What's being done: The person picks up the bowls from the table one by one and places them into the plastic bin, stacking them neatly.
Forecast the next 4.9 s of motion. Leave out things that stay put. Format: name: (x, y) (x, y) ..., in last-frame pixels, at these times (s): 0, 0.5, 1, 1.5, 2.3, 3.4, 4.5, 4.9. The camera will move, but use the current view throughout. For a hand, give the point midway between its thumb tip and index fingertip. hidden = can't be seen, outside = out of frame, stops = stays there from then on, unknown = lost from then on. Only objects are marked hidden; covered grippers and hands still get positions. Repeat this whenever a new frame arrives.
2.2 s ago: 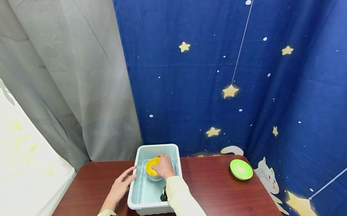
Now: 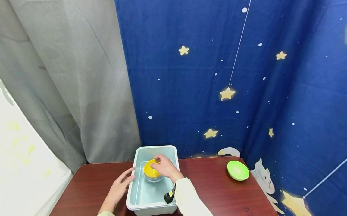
right hand: (149, 162) (152, 161) (154, 158) (160, 153) (172, 150) (193, 152) (211, 151) (218, 151)

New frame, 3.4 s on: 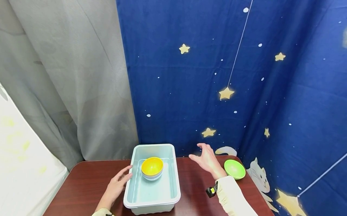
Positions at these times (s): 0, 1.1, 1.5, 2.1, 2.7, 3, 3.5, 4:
right hand: (191, 151) (209, 150) (216, 150) (223, 155) (228, 159) (229, 162) (228, 164) (229, 167)

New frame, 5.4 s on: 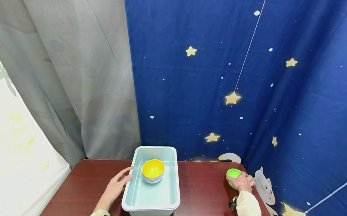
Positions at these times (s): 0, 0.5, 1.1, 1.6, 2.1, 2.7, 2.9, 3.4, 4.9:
green plastic bowl: (236, 178) (236, 178) (233, 179) (227, 176) (223, 175) (221, 171) (220, 169) (217, 163) (208, 158)
right hand: (232, 177) (231, 178) (229, 178) (224, 175) (219, 173) (217, 168) (215, 167) (212, 161) (203, 155)

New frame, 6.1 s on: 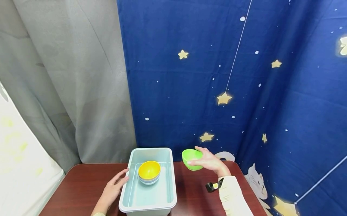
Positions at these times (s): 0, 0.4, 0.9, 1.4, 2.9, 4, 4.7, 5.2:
green plastic bowl: (193, 160) (188, 159) (178, 160) (169, 161) (152, 161) stops
right hand: (189, 155) (184, 155) (174, 156) (165, 158) (143, 160) stops

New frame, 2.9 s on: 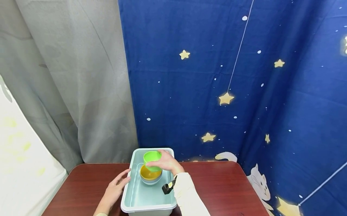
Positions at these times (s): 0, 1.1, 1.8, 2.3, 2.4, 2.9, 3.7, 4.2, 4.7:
green plastic bowl: (154, 161) (154, 164) (154, 162) (153, 161) (152, 162) (152, 164) (151, 166) (151, 167) (150, 169)
right hand: (145, 160) (148, 162) (149, 161) (148, 160) (147, 160) (147, 163) (147, 165) (146, 167) (146, 169)

